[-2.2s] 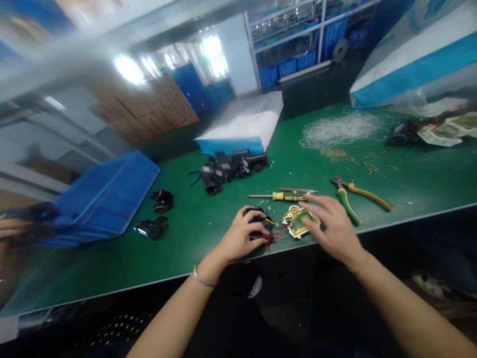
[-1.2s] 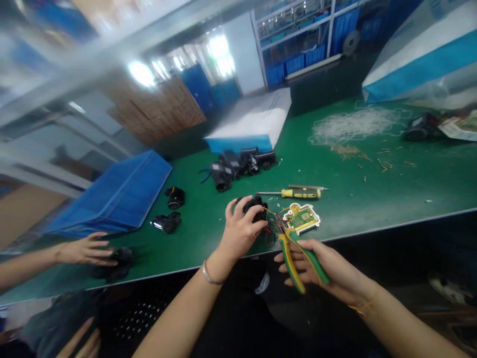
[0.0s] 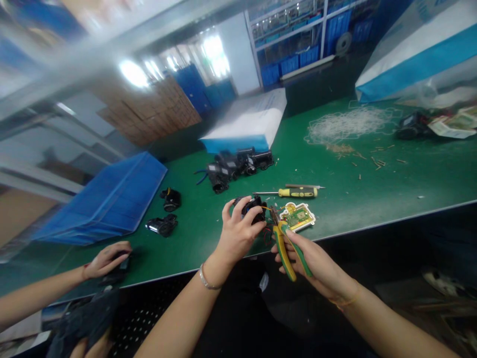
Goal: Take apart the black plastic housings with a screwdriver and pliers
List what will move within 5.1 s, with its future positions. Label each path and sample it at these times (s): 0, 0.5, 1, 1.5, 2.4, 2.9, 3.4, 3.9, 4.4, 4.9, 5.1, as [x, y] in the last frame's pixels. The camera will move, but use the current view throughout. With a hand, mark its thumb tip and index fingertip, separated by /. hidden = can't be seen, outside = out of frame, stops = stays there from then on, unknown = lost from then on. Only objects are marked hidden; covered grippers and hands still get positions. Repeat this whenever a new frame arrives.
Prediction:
green and yellow pliers: [285, 244] [286, 245] [287, 246] [287, 243] [359, 196] stops
black plastic housing with blue battery: [252, 211] [252, 211] [253, 213] [254, 212] [256, 219] [252, 218] [257, 221] stops
white cover with circuit board: [298, 217] [298, 217] [298, 217] [298, 217] [291, 219] [314, 214] [324, 206] [321, 211] [321, 211] [321, 211] [303, 214]
left hand: [261, 226]/[267, 224] [261, 226]/[267, 224] [262, 227]/[268, 227] [263, 228]/[269, 227] [261, 233]/[258, 199] [257, 230]/[249, 198] [258, 231]/[259, 202] [259, 232]/[263, 210] [256, 234]/[261, 210] [255, 230]/[260, 211] [257, 230]/[260, 207]
right hand: [286, 231]/[275, 240] [287, 232]/[277, 243] [283, 241]/[278, 244] [281, 232]/[276, 242] [284, 227]/[284, 201] [302, 223]/[309, 191] [295, 225]/[290, 204] [262, 231]/[266, 233] [281, 203]/[283, 208] [265, 226]/[275, 232] [266, 211]/[274, 226]

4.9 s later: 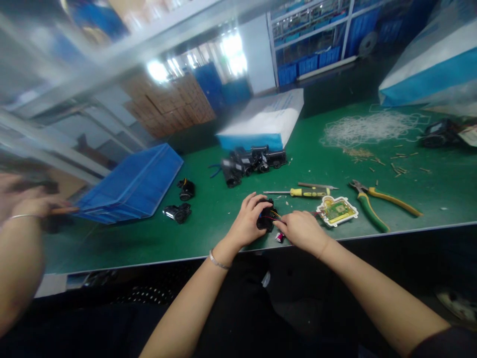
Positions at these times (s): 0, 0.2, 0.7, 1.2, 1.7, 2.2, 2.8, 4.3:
black plastic housing with blue battery: [266, 216] [267, 215] [269, 205] [271, 208] [279, 211] [277, 211] [286, 214] [291, 218]
white cover with circuit board: [338, 211] [319, 211] [303, 218] [286, 226] [301, 229] [300, 253] [318, 245] [324, 257]
left hand: [265, 225]/[272, 206] [267, 224]/[272, 203] [274, 215]/[272, 194] [273, 218]/[276, 201] [282, 220]/[285, 209] [283, 227]/[281, 209] [285, 224]/[292, 217] [290, 229]/[293, 225]
right hand: [276, 222]/[285, 229] [280, 206]/[287, 222] [279, 206]/[286, 228] [302, 194]/[310, 219] [321, 190]/[333, 216] [310, 219]/[318, 248] [333, 202]/[349, 232] [346, 225]/[365, 263]

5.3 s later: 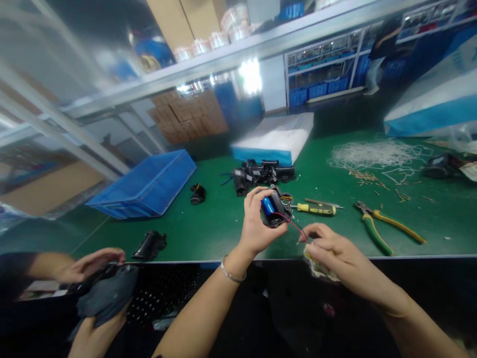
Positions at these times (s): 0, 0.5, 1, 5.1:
black plastic housing with blue battery: [274, 208] [280, 212] [285, 210] hidden
left hand: [283, 220]/[275, 193] [287, 220]/[288, 208] [285, 219]/[291, 210] unknown
right hand: [312, 244]/[323, 268] [312, 193]/[299, 183] [318, 198]/[312, 227] [433, 179]/[442, 172]

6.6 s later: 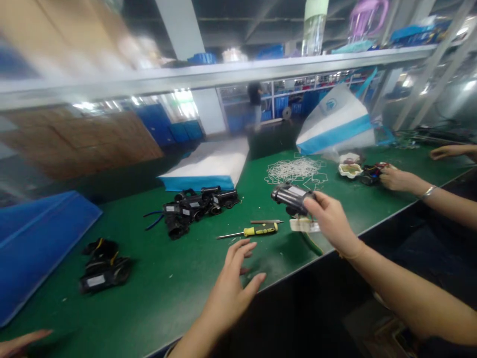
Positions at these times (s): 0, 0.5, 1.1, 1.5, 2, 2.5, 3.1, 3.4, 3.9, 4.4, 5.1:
green and yellow pliers: [312, 237] [312, 237] [312, 237] [312, 237] [312, 237] [312, 237] [307, 229] [310, 229] [280, 283] [286, 262] [256, 308]
black plastic housing with wires: [292, 198] [238, 264] [243, 257] [230, 261] [230, 269] [229, 272] [228, 271] [229, 272] [229, 269] [225, 271] [221, 277]
white cover with circuit board: [304, 225] [267, 250] [268, 248] [286, 247] [281, 250] [275, 255] [271, 259] [271, 259] [271, 259] [261, 245] [257, 252]
left hand: [259, 274]/[256, 246] [246, 279]/[231, 244] [255, 276]/[233, 237] [236, 276]/[235, 239] [238, 286]/[237, 251] [231, 294]/[235, 266] [231, 289]/[235, 273] [232, 288]/[232, 284] [233, 288]/[239, 277] [236, 297]/[240, 280] [226, 302]/[234, 275]
right hand: [304, 201]/[301, 203] [241, 296]/[235, 272] [267, 265]/[268, 229] [285, 259]/[287, 229] [279, 263]/[282, 232] [282, 275]/[280, 238] [306, 242]/[313, 221] [311, 241]/[319, 222] [295, 307]/[274, 283] [289, 284]/[276, 259] [260, 326]/[241, 311]

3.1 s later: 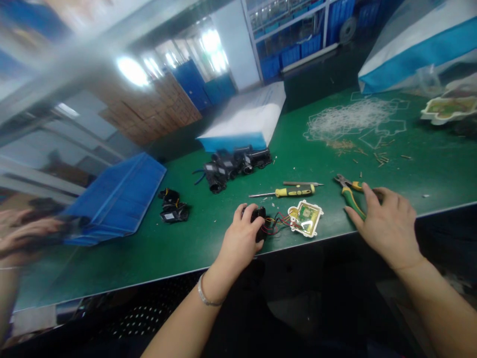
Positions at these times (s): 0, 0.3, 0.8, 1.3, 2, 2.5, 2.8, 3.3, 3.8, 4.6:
green and yellow pliers: [354, 194] [358, 195] [308, 246] [318, 227] [280, 262] [284, 232] [285, 221] [288, 222] [279, 257] [274, 256]
black plastic housing with wires: [258, 224] [259, 225] [258, 223] [255, 224] [251, 228] [252, 233] [254, 232] [240, 234] [239, 234] [242, 239]
white cover with circuit board: [306, 219] [306, 219] [306, 219] [292, 206] [286, 212] [286, 213] [286, 213] [284, 213] stops
left hand: [260, 239]/[264, 227] [261, 238]/[261, 235] [262, 238]/[268, 231] [265, 246]/[269, 233] [256, 247]/[263, 229] [270, 252]/[262, 236] [262, 245]/[260, 238] [257, 254]/[256, 233] [251, 250]/[253, 236] [249, 254]/[251, 242]
right hand: [350, 209]/[366, 185] [357, 208]/[374, 187] [325, 270]/[304, 244] [321, 248]/[307, 221] [286, 277]/[268, 259] [290, 245]/[278, 225] [288, 241]/[278, 218] [290, 237]/[280, 220] [286, 274]/[269, 256] [275, 267]/[266, 264]

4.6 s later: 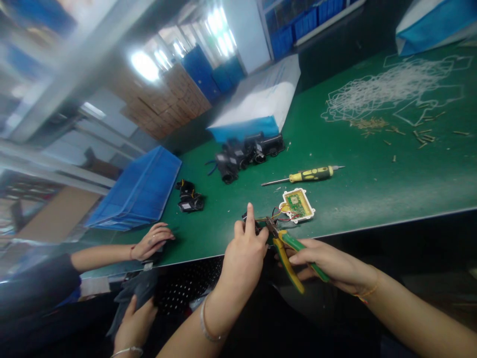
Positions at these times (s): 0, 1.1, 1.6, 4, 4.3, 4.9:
green and yellow pliers: [290, 249] [289, 247] [284, 241] [423, 179] stops
black plastic housing with wires: [256, 229] [257, 229] [259, 229] hidden [251, 205] [248, 209]
white cover with circuit board: [297, 206] [297, 206] [297, 206] [355, 182] [359, 185] [361, 187]
right hand: [290, 259]/[280, 255] [283, 247]/[281, 255] [278, 241]/[278, 249] [336, 194]/[323, 179] [344, 196]/[328, 182] [340, 193]/[331, 182]

